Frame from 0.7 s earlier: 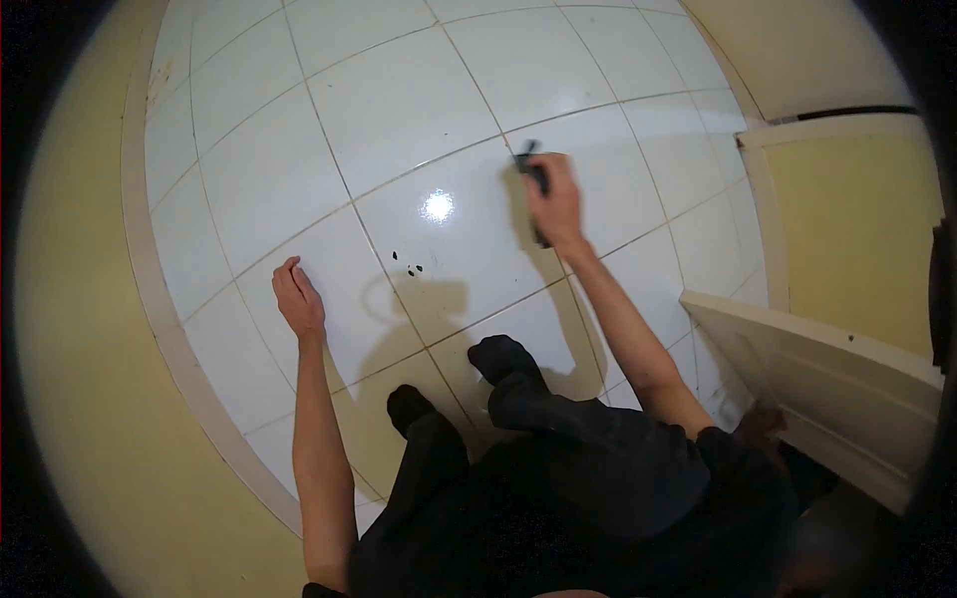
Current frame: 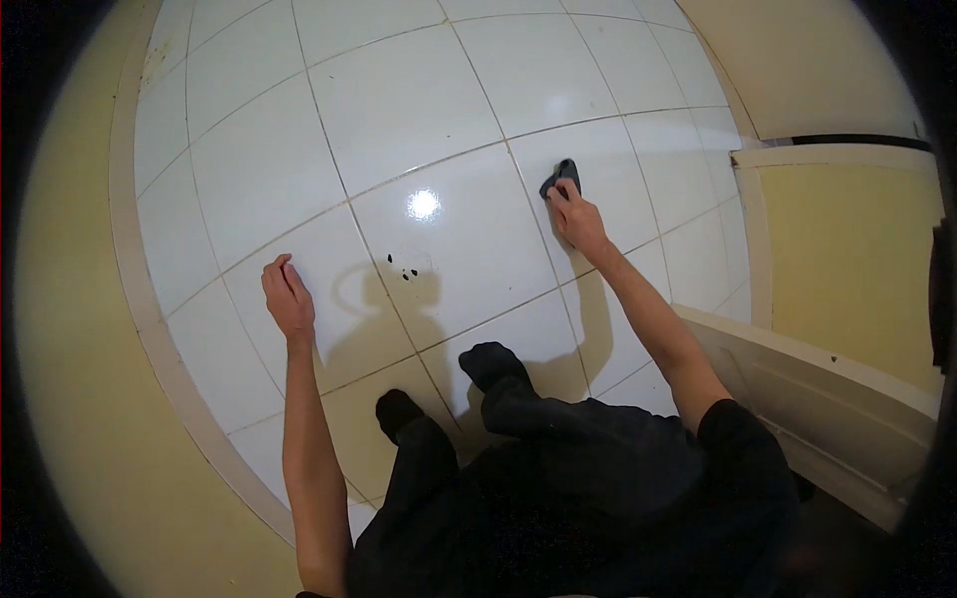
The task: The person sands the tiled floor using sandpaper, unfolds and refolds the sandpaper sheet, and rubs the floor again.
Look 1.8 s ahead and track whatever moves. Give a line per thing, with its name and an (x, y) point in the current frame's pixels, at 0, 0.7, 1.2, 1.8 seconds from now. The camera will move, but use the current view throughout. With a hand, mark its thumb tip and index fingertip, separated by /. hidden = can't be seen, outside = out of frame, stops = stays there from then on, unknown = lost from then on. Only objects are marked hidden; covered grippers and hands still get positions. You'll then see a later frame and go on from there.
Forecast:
right hand: (553, 204)/(551, 192) (554, 194)/(550, 183) (553, 195)/(550, 186) (555, 184)/(553, 181)

